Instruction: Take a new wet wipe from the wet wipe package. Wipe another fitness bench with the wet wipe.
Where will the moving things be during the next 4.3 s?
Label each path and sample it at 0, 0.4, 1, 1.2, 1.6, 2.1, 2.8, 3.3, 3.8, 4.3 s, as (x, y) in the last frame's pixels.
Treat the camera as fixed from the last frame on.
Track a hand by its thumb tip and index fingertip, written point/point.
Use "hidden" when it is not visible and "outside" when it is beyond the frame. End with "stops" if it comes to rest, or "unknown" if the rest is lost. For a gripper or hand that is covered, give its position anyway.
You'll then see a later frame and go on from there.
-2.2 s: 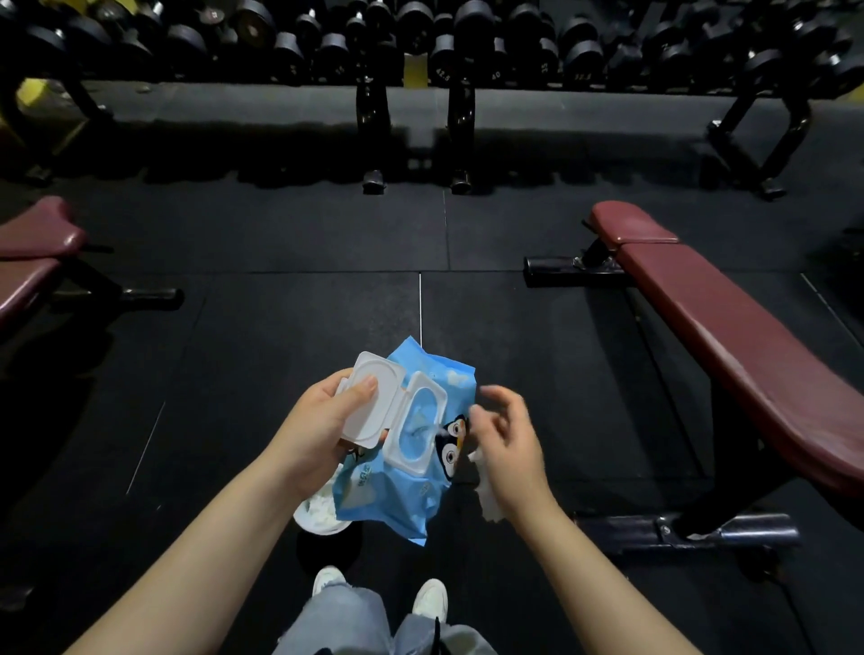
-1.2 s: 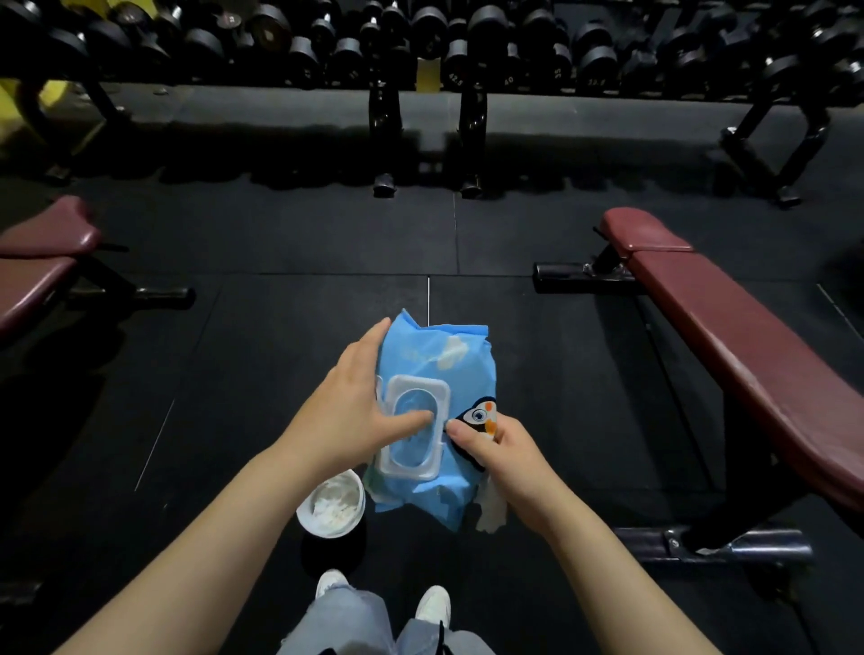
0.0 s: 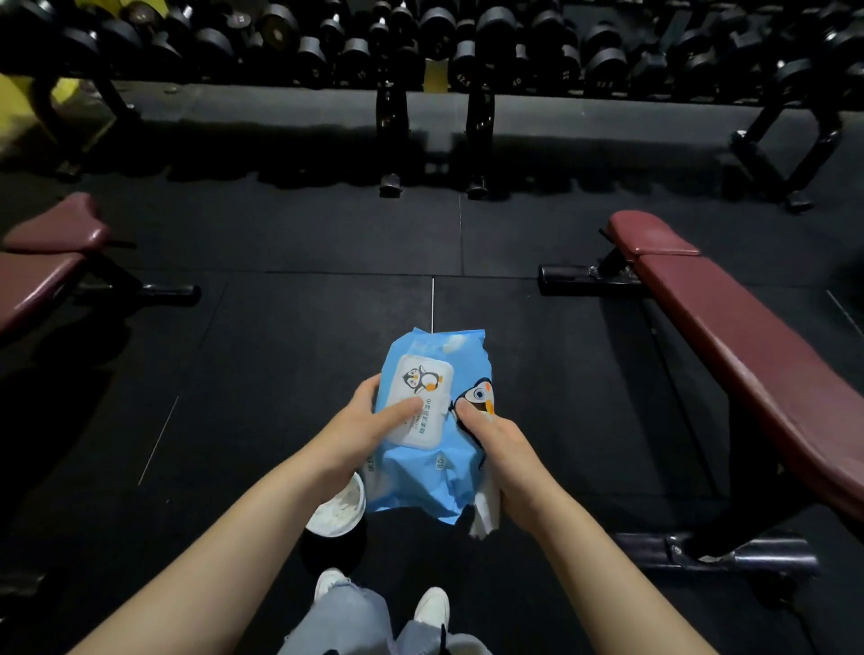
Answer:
blue wet wipe package: (432, 423) (441, 422) (435, 396) (436, 405) (436, 405) (436, 405) hidden hidden hidden hidden
white wet wipe: (485, 508) (501, 504) (512, 390) (522, 355) (580, 325) (797, 369) outside outside outside hidden
left hand: (425, 402)/(399, 374) (449, 411)/(417, 366) (445, 328)/(410, 298) (466, 311)/(464, 301) (573, 313)/(579, 311) (819, 324)/(804, 332) outside outside outside unknown
right hand: (453, 403)/(432, 414) (464, 410)/(459, 409) (501, 341)/(517, 337) (533, 337)/(534, 317) (591, 319)/(603, 297) (816, 363)/(811, 367) outside outside outside unknown

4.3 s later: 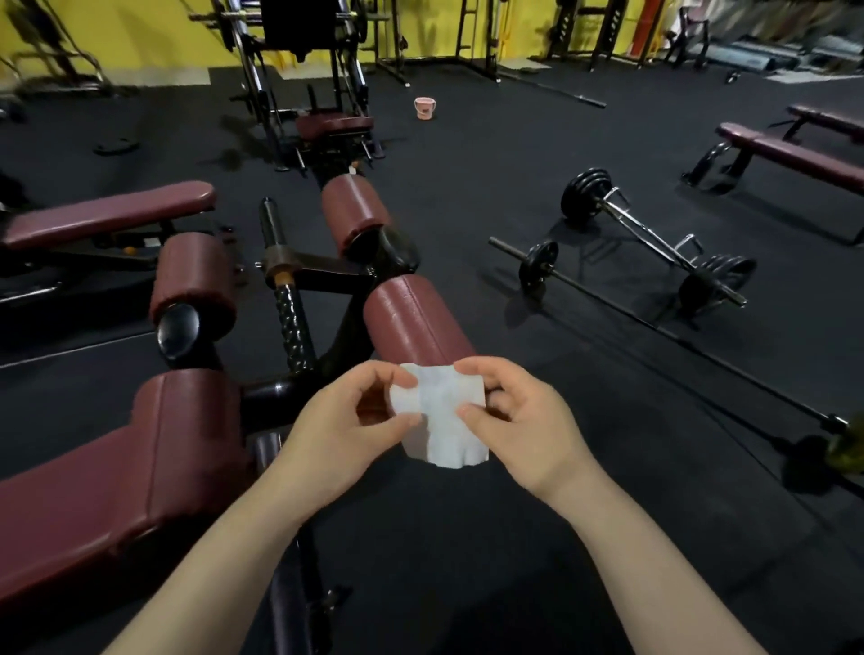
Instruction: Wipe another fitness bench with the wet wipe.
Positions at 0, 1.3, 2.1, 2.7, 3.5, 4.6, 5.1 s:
white wet wipe: (441, 415) (457, 348) (454, 351) (437, 305) (448, 375) (416, 313) (445, 383)
maroon roller pad: (419, 338) (419, 338) (431, 343) (424, 352) (410, 360) stops
left hand: (415, 417)/(414, 385) (386, 312)/(388, 294) (416, 321)/(439, 303) (398, 341)/(414, 307) (361, 397)/(376, 342) stops
right hand: (460, 407)/(452, 371) (482, 373)/(445, 341) (470, 339)/(443, 336) (455, 301)/(427, 290) (459, 365)/(436, 366) (431, 306)/(403, 304) (452, 369)/(423, 370)

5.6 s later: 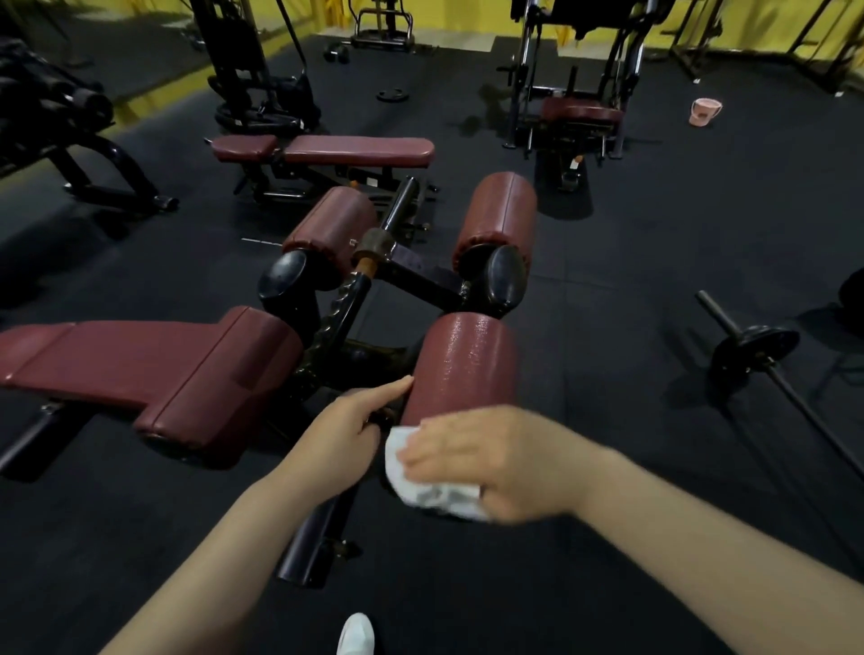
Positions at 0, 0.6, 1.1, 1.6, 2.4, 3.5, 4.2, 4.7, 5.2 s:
white wet wipe: (429, 478) (482, 336) (460, 354) (442, 422) (447, 457) (835, 465) (845, 338) (659, 222) (540, 157)
maroon roller pad: (456, 402) (455, 413) (450, 416) (451, 414) (451, 406) (396, 412) stops
left hand: (362, 428)/(411, 375) (354, 428)/(411, 380) (357, 438)/(416, 383) (362, 432)/(420, 377) (366, 430)/(423, 396) (818, 443)/(823, 442) (820, 303)/outside (609, 180)/(634, 182) (464, 206)/(476, 188)
right hand: (454, 471)/(416, 466) (507, 336)/(473, 306) (478, 367)/(450, 350) (475, 426)/(434, 415) (475, 479)/(434, 477) (850, 474)/(809, 445) outside/(830, 321) (666, 215)/(649, 219) (543, 159)/(533, 167)

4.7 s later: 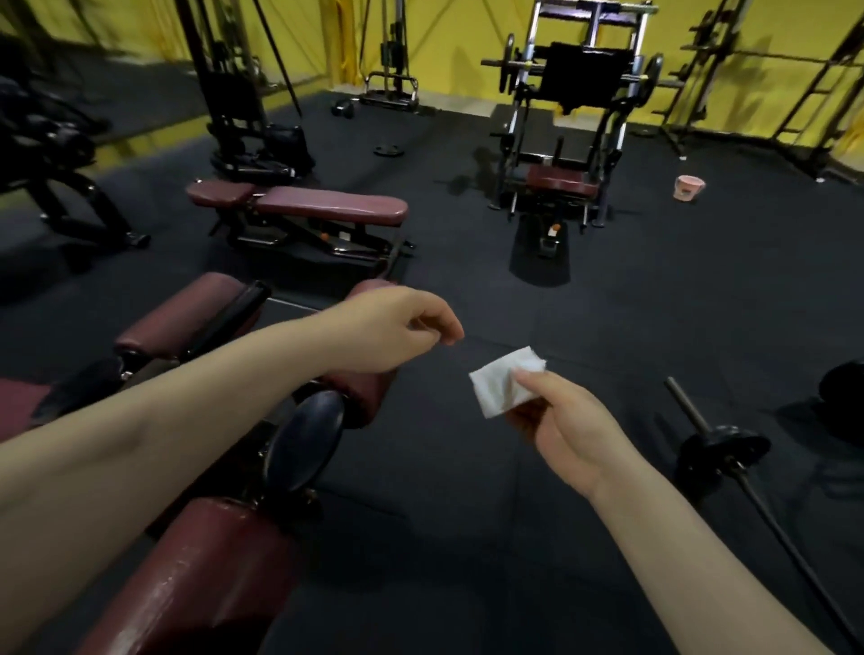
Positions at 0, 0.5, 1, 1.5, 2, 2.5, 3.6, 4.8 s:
white wet wipe: (506, 381) (405, 272) (389, 313) (385, 310) (368, 316) (341, 380) (344, 386) (357, 378)
maroon roller pad: (362, 358) (362, 358) (355, 349) (356, 349) (353, 353) (354, 351) (359, 345) (359, 340)
left hand: (431, 333)/(462, 338) (295, 329)/(319, 306) (312, 314)/(352, 292) (311, 332)/(355, 309) (287, 339)/(334, 310) (275, 346)/(322, 317) (279, 351)/(329, 318) (285, 345)/(342, 310)
right hand: (513, 375)/(498, 374) (411, 273)/(393, 284) (409, 315)/(388, 303) (407, 313)/(385, 301) (396, 325)/(369, 309) (368, 371)/(336, 369) (372, 376)/(342, 368) (381, 367)/(352, 367)

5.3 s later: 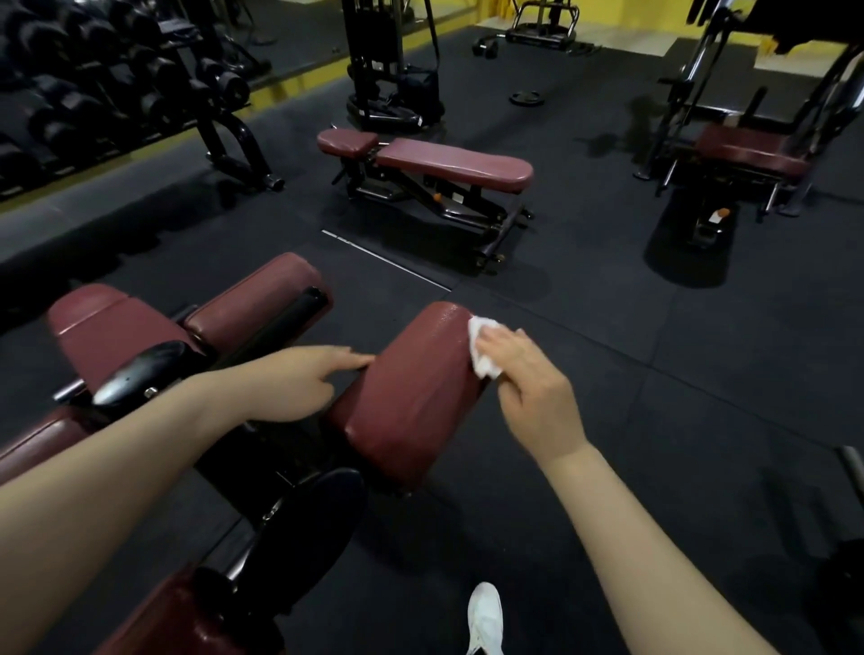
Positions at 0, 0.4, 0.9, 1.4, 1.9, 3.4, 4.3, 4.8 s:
white wet wipe: (483, 346) (475, 350) (368, 469) (429, 544) outside outside outside (24, 461)
maroon roller pad: (41, 442) (41, 442) (41, 442) (41, 442) (41, 442) (41, 442) (41, 442) (31, 500)
left hand: (319, 389)/(388, 360) (314, 380)/(394, 347) (314, 383)/(376, 348) (332, 451)/(403, 414) outside outside outside outside
right hand: (517, 378)/(487, 342) (509, 375)/(476, 349) (404, 476)/(359, 457) (439, 528)/(431, 522) outside outside outside (32, 503)/(35, 458)

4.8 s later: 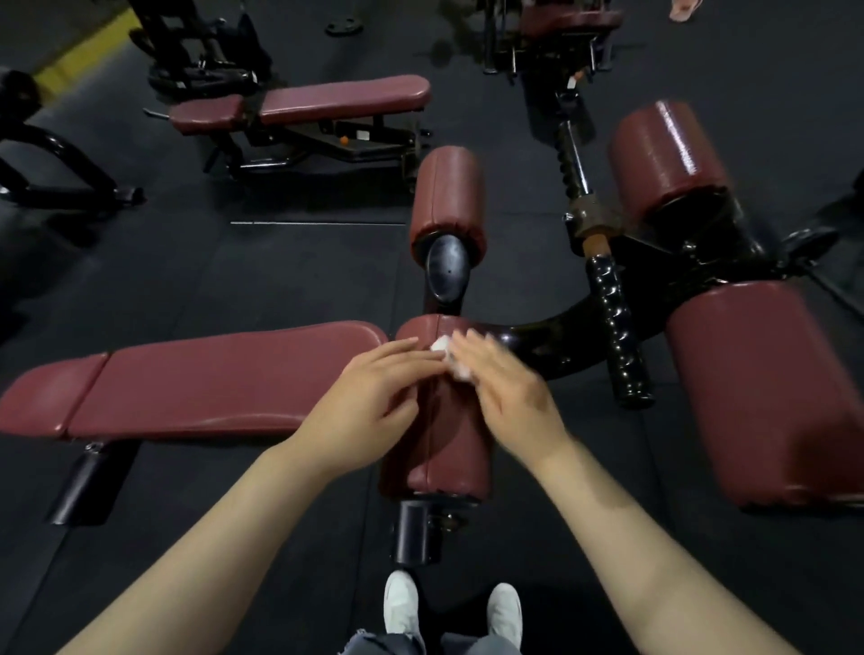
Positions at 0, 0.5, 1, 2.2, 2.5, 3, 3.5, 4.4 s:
white wet wipe: (450, 357) (461, 329) (445, 332) (431, 437) (450, 332) (464, 328) (466, 323) (461, 364)
left hand: (409, 392)/(447, 361) (406, 406)/(435, 369) (387, 410)/(406, 371) (379, 423)/(403, 375) (361, 409)/(388, 384) (369, 428)/(385, 391) (372, 444)/(390, 394) (377, 465)/(400, 395)
right hand: (492, 374)/(465, 344) (492, 339)/(473, 316) (482, 333)/(458, 316) (464, 403)/(428, 401) (486, 331)/(455, 313) (496, 333)/(473, 315) (499, 325)/(474, 308) (490, 347)/(462, 341)

